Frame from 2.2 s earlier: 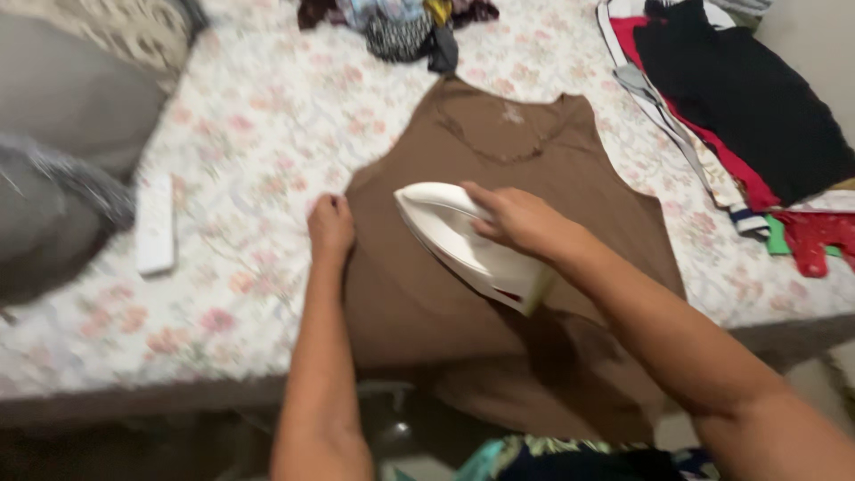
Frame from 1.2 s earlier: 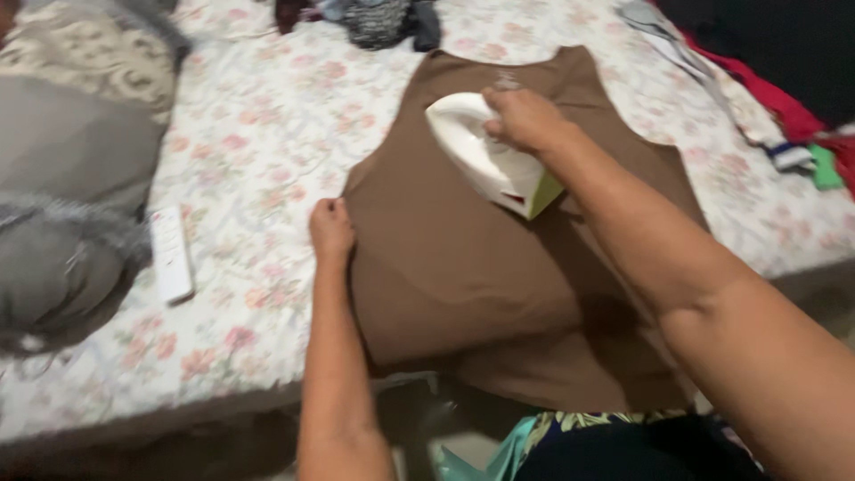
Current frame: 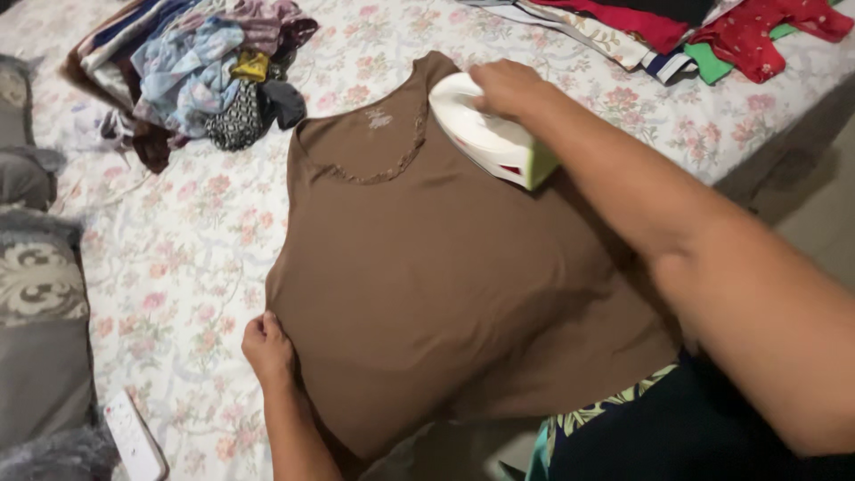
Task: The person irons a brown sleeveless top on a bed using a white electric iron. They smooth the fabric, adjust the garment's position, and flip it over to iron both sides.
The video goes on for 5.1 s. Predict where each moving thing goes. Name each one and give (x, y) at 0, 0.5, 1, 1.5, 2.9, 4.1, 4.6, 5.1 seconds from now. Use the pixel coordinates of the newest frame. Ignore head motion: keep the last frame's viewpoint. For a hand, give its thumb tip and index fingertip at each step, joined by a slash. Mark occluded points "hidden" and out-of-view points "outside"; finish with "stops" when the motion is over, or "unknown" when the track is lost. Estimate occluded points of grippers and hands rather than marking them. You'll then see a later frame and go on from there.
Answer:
white electric iron: (489, 130) (589, 162) (441, 214) (546, 156) (388, 324) (442, 229) (596, 105) (626, 102)
brown sleeveless top: (454, 267) (458, 262) (455, 264) (451, 263) (452, 250) (455, 271) (453, 260) (457, 252)
left hand: (267, 312)/(273, 317) (268, 311)/(276, 313) (261, 311)/(271, 311) (258, 313)/(269, 312) (270, 308)/(271, 314) (280, 376)/(293, 381) (291, 374)/(299, 382) (297, 363)/(307, 372)
right hand: (479, 106)/(479, 85) (603, 143)/(579, 100) (437, 204)/(405, 168) (557, 144)/(535, 97) (383, 312)/(355, 287) (437, 212)/(427, 179) (596, 80)/(596, 50) (589, 182)/(612, 164)

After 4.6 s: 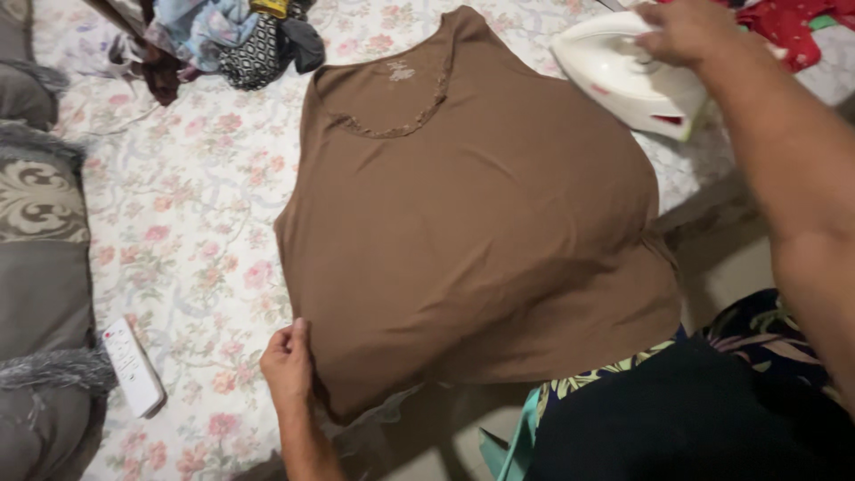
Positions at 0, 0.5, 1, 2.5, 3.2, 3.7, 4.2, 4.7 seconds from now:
white electric iron: (632, 75) (667, 71) (667, 71) (651, 143) (534, 109) (557, 251) (403, 221) (375, 173)
brown sleeveless top: (468, 224) (474, 216) (480, 227) (515, 248) (501, 246) (494, 246) (506, 246) (503, 243)
left hand: (299, 323)/(306, 332) (306, 312)/(315, 323) (297, 299)/(294, 307) (365, 167)/(367, 162) (327, 139)/(331, 138) (291, 137)/(309, 142) (301, 152)/(317, 164) (345, 262)/(341, 272)
right hand: (636, 47)/(639, 15) (615, 156)/(640, 139) (656, 145)/(669, 144) (665, 126)/(663, 69) (527, 77)/(533, 55) (556, 243)/(521, 200) (379, 198)/(367, 168) (340, 144)/(348, 129)

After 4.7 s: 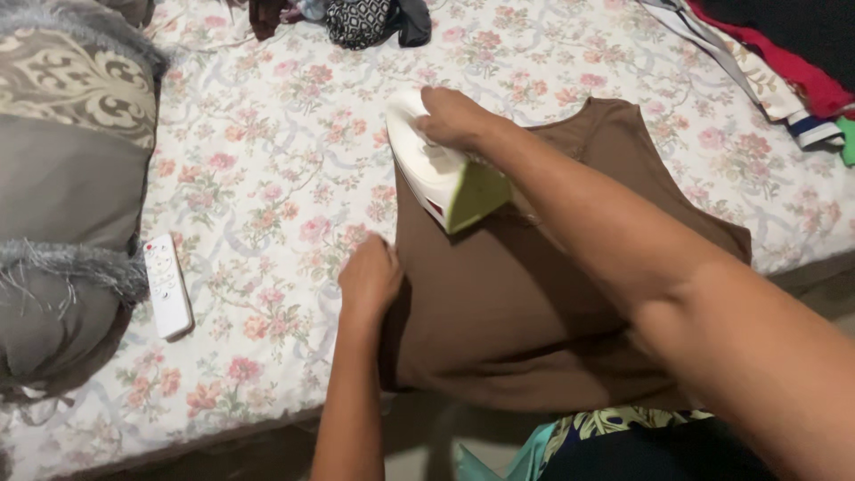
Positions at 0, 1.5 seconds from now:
white electric iron: (441, 163) (459, 211)
left hand: (390, 243)/(381, 253) (358, 272)/(355, 281)
right hand: (419, 124)/(428, 112) (447, 184)/(444, 160)

